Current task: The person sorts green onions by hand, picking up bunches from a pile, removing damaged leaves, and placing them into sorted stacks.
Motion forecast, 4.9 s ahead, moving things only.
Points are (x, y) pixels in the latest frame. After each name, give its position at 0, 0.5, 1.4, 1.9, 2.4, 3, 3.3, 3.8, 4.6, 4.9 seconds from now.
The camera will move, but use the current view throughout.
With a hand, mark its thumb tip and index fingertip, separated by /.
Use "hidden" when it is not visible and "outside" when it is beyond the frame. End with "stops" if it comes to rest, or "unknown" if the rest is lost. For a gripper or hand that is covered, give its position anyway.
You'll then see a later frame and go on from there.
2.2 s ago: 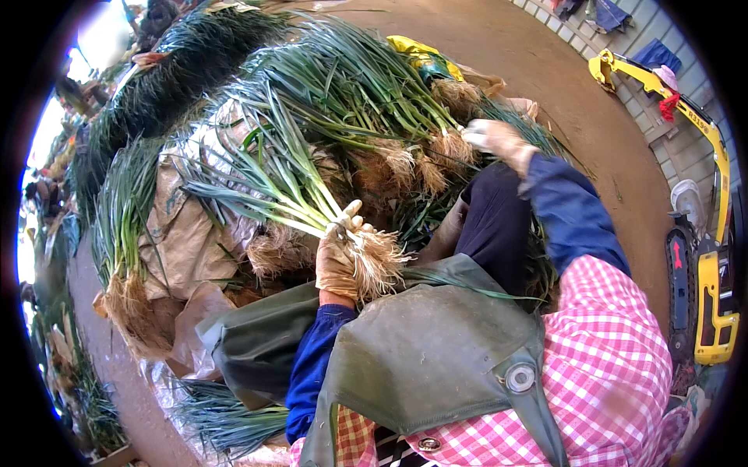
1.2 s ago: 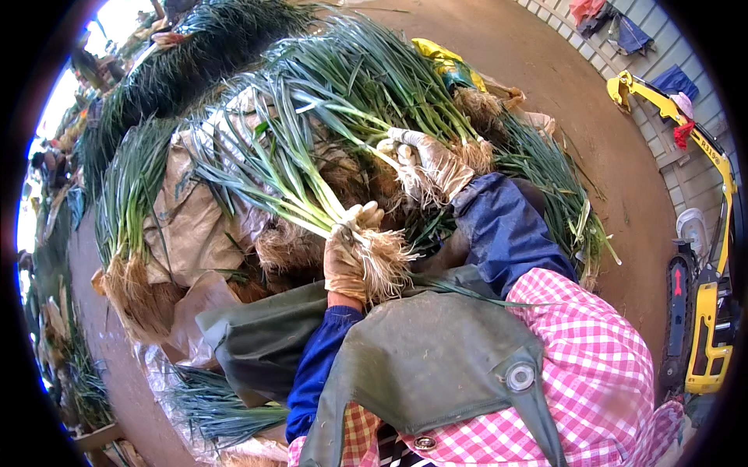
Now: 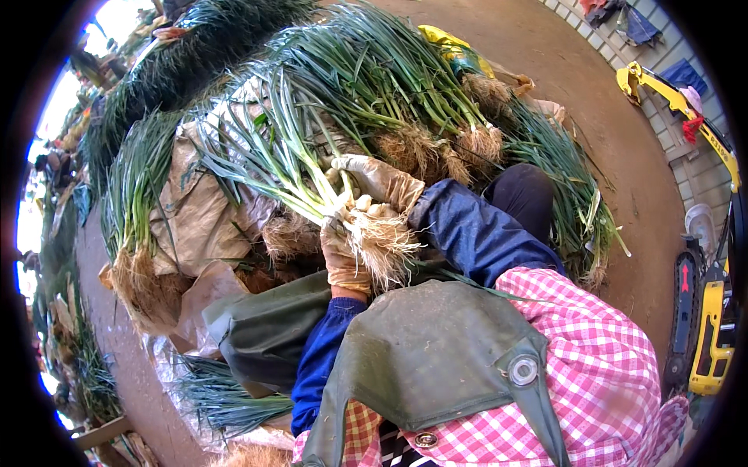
large bunch of green onions: (304, 187) (304, 188) (313, 185) (317, 186) (322, 184) (334, 182) (331, 174) (340, 171) (318, 185) (315, 180)
left hand: (332, 213)/(349, 196) (326, 212)/(348, 196) (340, 203)/(358, 197) (346, 207)/(357, 195) (346, 212)/(367, 195) (344, 210)/(371, 201) (350, 212)/(374, 194) (371, 209)/(389, 207) (353, 213)/(371, 210) (357, 213)/(368, 208)
right hand: (336, 162)/(326, 166) (358, 193)/(353, 191) (411, 229)/(402, 222) (474, 153)/(469, 162) (407, 180)/(401, 190) (386, 224)/(381, 227) (433, 206)/(427, 210) (375, 283)/(374, 295) (412, 142)/(405, 150) (332, 156)/(340, 147)

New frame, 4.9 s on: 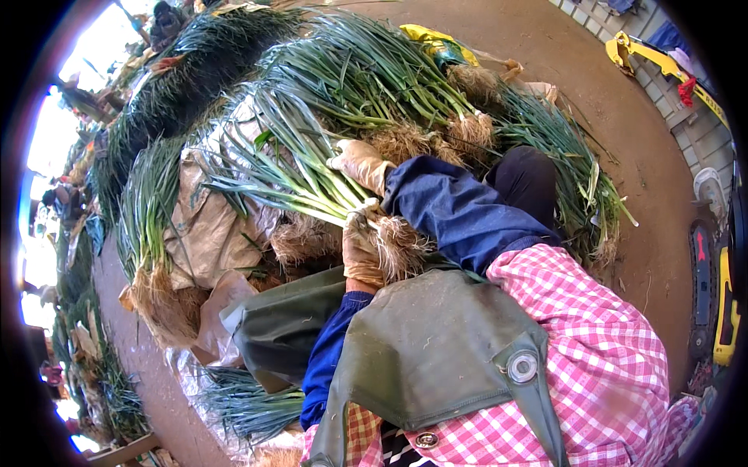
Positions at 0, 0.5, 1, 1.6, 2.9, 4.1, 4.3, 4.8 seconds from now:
large bunch of green onions: (313, 184) (312, 185) (303, 180) (299, 184) (323, 191) (305, 137) (313, 133) (323, 112)
left hand: (356, 212)/(366, 206) (370, 216)/(362, 208) (326, 209)/(343, 199) (318, 209)/(341, 197) (336, 227)/(364, 224) (394, 289)/(387, 280) (324, 230)/(302, 207) (364, 252)/(366, 239)
right hand: (329, 161)/(336, 152) (372, 187)/(369, 188) (405, 220)/(415, 225) (591, 157)/(592, 149) (319, 186)/(313, 216) (298, 110)/(265, 130) (305, 102)/(260, 116) (316, 81)/(297, 92)

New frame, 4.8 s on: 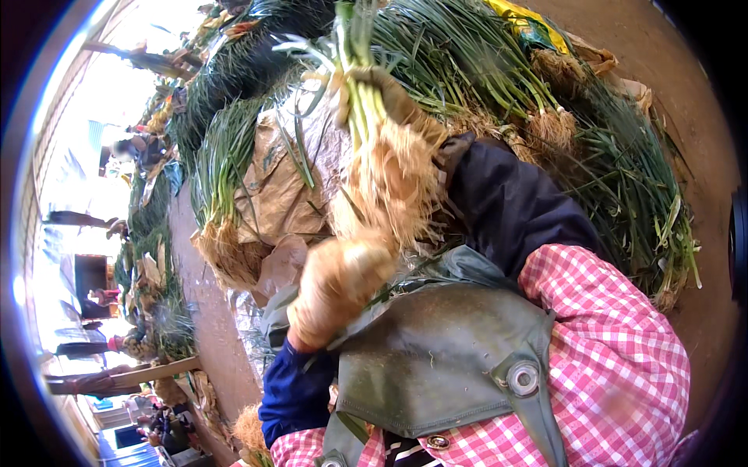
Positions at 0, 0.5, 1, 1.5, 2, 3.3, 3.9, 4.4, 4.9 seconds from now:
large bunch of green onions: (366, 107) (354, 94) (334, 122) (339, 145) (325, 158) (288, 112) (295, 80) (328, 4) (166, 146)
left hand: (384, 262)/(388, 250) (339, 252)/(347, 234) (372, 286)/(376, 276) (334, 200)/(323, 201) (332, 203)/(303, 165) (275, 181)/(277, 170) (257, 157)/(262, 149) (199, 164)/(197, 140) unknown
right hand: (356, 74)/(336, 86) (352, 64)/(336, 72) (324, 117)/(319, 117) (323, 135)/(316, 141) (309, 162)/(309, 171) (288, 136)/(289, 138) (287, 115)/(287, 89) (365, 32)/(361, 36) (528, 93)/(528, 94)

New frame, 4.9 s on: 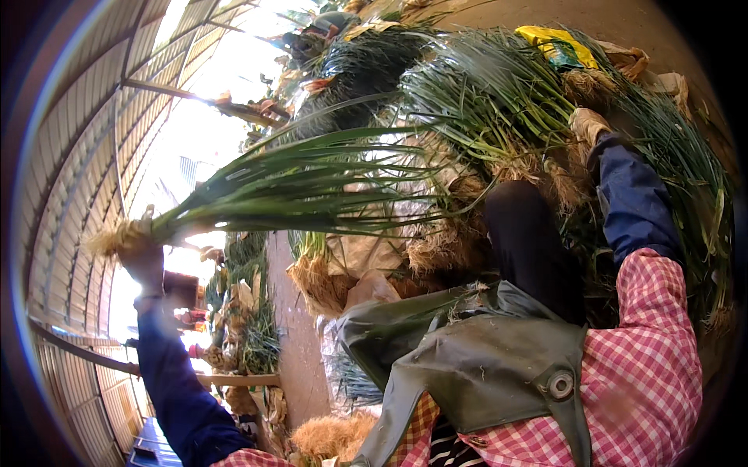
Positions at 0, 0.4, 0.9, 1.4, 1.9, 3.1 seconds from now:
large bunch of green onions: (263, 193) (256, 172) (259, 192) (270, 203) (250, 196) (209, 183)
left hand: (144, 228)/(145, 209) (148, 204)/(153, 190) (153, 192)/(165, 166) (171, 183)/(176, 175) (129, 224)/(132, 208) (83, 255)/(81, 236)
right hand: (569, 118)/(569, 120) (467, 76)/(463, 77) (254, 169)/(248, 167) (281, 162)/(287, 158) (448, 142)/(439, 130) (402, 114)/(404, 91)

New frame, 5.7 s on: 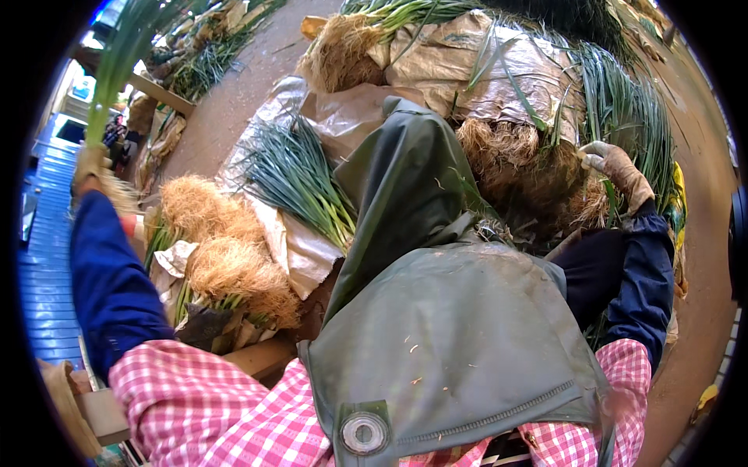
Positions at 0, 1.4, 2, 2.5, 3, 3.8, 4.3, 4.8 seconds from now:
green onion stalk: hidden (570, 118) (536, 130) (519, 124) (534, 131) (515, 125) (537, 130) (515, 134)
thin green onion stalk: hidden hidden hidden hidden hidden (568, 153) (537, 136) (558, 156)
left hand: (79, 178)/(80, 181) (484, 97)/(488, 90) (528, 171)/(535, 182) (505, 153)/(518, 160) (518, 151)/(534, 170) (522, 161)/(528, 169) (513, 155)/(526, 165) (515, 166)/(517, 173)
right hand: (573, 151)/(570, 147) (571, 135)/(566, 138) (524, 135)/(523, 142) (524, 151)/(518, 157) (525, 136)/(517, 140) (555, 144)/(552, 145) (516, 144)/(511, 146) (548, 169)/(542, 170)

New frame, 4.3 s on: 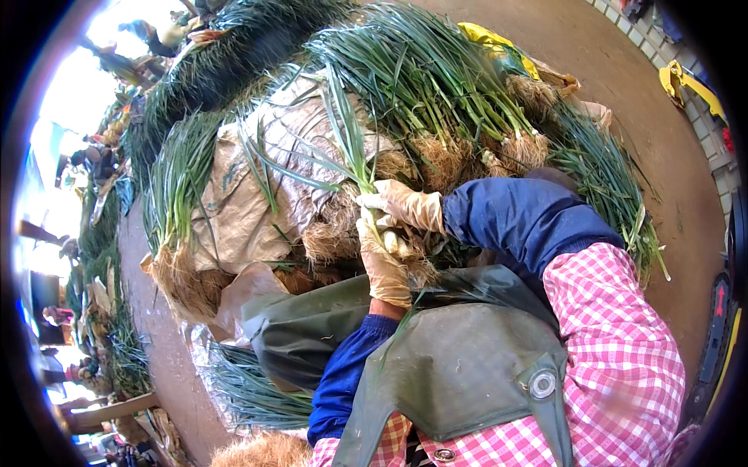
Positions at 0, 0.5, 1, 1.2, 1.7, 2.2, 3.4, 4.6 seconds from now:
white woven sack: (306, 146) (306, 146) (306, 146) (306, 146) (277, 153) (288, 157) (726, 259) hidden
green onion stalk: (356, 177) (348, 195) (262, 204) (263, 231) (257, 243) (263, 229) hidden (305, 184)
thin green onion stalk: (365, 175) (389, 188) (658, 194) hidden hidden hidden hidden hidden
left hand: (362, 220)/(380, 213) (376, 217)/(383, 219) (302, 216)/(315, 220) (315, 226)/(325, 229) (302, 236)/(310, 235) (310, 219)/(316, 219) (371, 167)/(382, 163) (357, 200)/(366, 185)
right hand: (359, 199)/(358, 201) (393, 209)/(390, 214) (639, 164)/(642, 156) (464, 138)/(459, 116) (327, 155)/(331, 155) (348, 58)/(345, 62) unknown

